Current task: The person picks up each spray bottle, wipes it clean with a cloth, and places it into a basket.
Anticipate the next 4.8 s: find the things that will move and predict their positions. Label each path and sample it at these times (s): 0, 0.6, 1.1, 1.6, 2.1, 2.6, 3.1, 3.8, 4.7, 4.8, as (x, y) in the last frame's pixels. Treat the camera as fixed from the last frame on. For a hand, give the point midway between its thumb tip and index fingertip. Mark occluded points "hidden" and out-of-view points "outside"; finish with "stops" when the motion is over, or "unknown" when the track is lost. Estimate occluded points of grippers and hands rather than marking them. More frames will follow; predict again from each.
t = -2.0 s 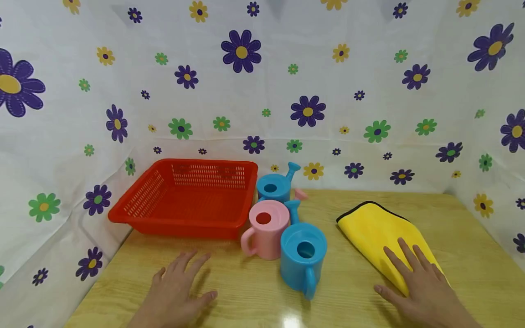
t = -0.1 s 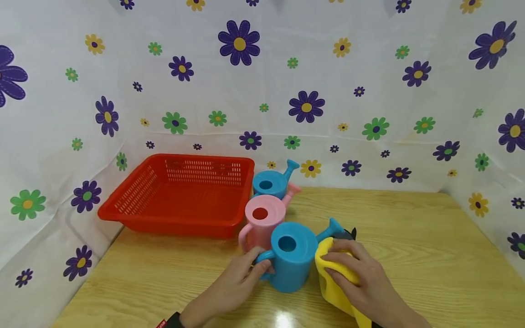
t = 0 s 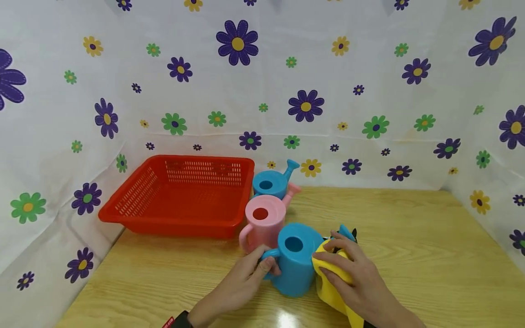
blue plastic watering can: (296, 260) (302, 258) (297, 250) (306, 254) (296, 254) (303, 259) (302, 258) (296, 247) stops
yellow and black cloth: (339, 281) (350, 281) (349, 269) (364, 268) (342, 264) (353, 267) (348, 271) (340, 274) stops
left hand: (266, 255) (261, 241) (260, 236) (267, 239) (257, 235) (268, 241) (269, 243) (255, 232) stops
right hand: (307, 258) (324, 256) (336, 225) (341, 238) (303, 262) (302, 254) (292, 260) (279, 297) stops

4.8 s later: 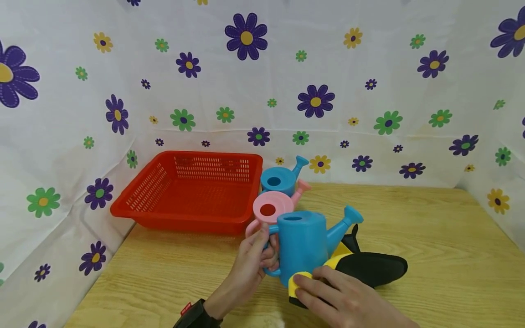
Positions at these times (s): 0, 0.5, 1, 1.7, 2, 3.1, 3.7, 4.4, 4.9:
blue plastic watering can: (304, 249) (306, 258) (307, 265) (307, 269) (309, 268) (303, 253) (293, 242) stops
left hand: (262, 231) (267, 237) (270, 241) (269, 245) (271, 243) (263, 233) (252, 225) stops
right hand: (287, 297) (296, 276) (304, 258) (309, 252) (310, 253) (300, 276) (296, 294) (296, 293) (298, 287)

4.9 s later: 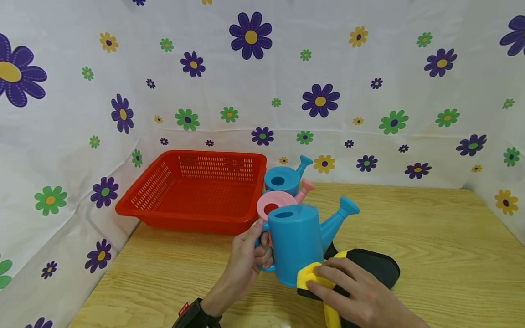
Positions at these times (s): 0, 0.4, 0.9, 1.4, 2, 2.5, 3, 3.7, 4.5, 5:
blue plastic watering can: (297, 246) (302, 252) (304, 262) (304, 267) (305, 267) (303, 264) (297, 256) (286, 242) (285, 243) (293, 253)
left hand: (256, 228) (259, 233) (261, 240) (260, 244) (261, 244) (259, 243) (255, 238) (242, 228) (240, 230) (247, 236)
right hand: (303, 287) (308, 274) (312, 263) (315, 253) (319, 248) (318, 251) (312, 261) (310, 269) (310, 270) (313, 266)

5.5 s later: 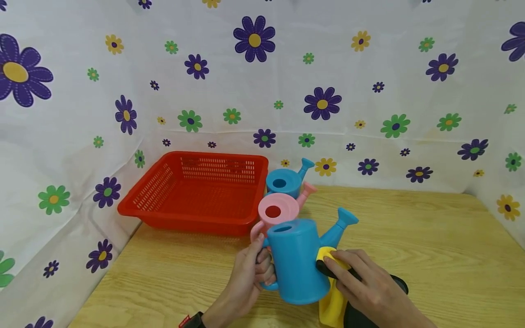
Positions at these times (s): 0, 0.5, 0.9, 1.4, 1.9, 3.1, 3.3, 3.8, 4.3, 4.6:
blue plastic watering can: (299, 261) (300, 265) (302, 268) (302, 270) (302, 269) (300, 248) (296, 242) (277, 248) (283, 237) (292, 236)
yellow and black cloth: (349, 288) (350, 287) (351, 280) (355, 276) (355, 276) (352, 280) stops
left hand: (254, 242) (256, 245) (257, 247) (257, 247) (257, 247) (255, 241) (252, 237) (234, 247) (244, 236) (251, 236)
right hand: (316, 266) (321, 259) (327, 251) (337, 246) (337, 244) (333, 254) (333, 256) (327, 261) (324, 262) (322, 261)

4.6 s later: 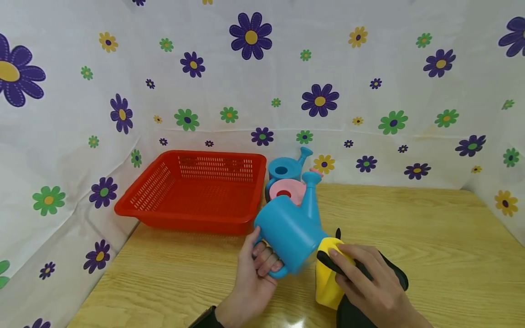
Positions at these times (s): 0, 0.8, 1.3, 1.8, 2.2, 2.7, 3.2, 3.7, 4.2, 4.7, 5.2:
yellow and black cloth: (348, 279) (346, 282) (343, 284) (343, 285) (344, 284) (345, 282) (347, 280) (347, 280) (345, 283) (342, 286) (339, 285)
right hand: (321, 259) (306, 272) (297, 282) (298, 279) (303, 273) (313, 262) (320, 254) (321, 253) (310, 264) (299, 276) (292, 285)

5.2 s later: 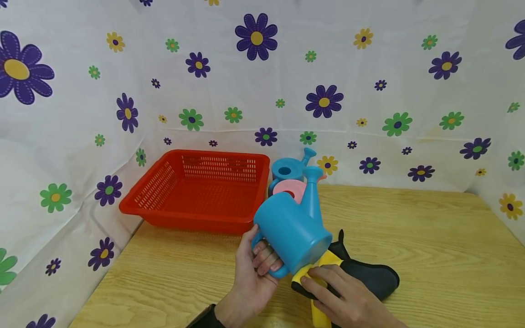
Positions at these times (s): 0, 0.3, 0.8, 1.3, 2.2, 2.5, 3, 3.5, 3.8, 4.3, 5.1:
blue plastic watering can: (292, 234) (292, 234) (290, 234) (290, 235) (296, 246) (309, 257) (308, 263) (305, 252) (303, 251) (304, 255) (308, 267)
yellow and black cloth: (343, 286) (343, 286) (345, 285) (348, 286) (357, 273) (356, 275) (355, 275) (354, 284) (354, 285) (356, 284) (357, 281)
left hand: (249, 234) (249, 233) (247, 234) (247, 235) (265, 254) (280, 271) (282, 278) (277, 270) (275, 268) (275, 272) (280, 284)
right hand: (296, 285) (295, 284) (301, 278) (316, 264) (340, 245) (322, 243) (309, 245) (302, 273) (301, 276) (306, 267) (320, 245)

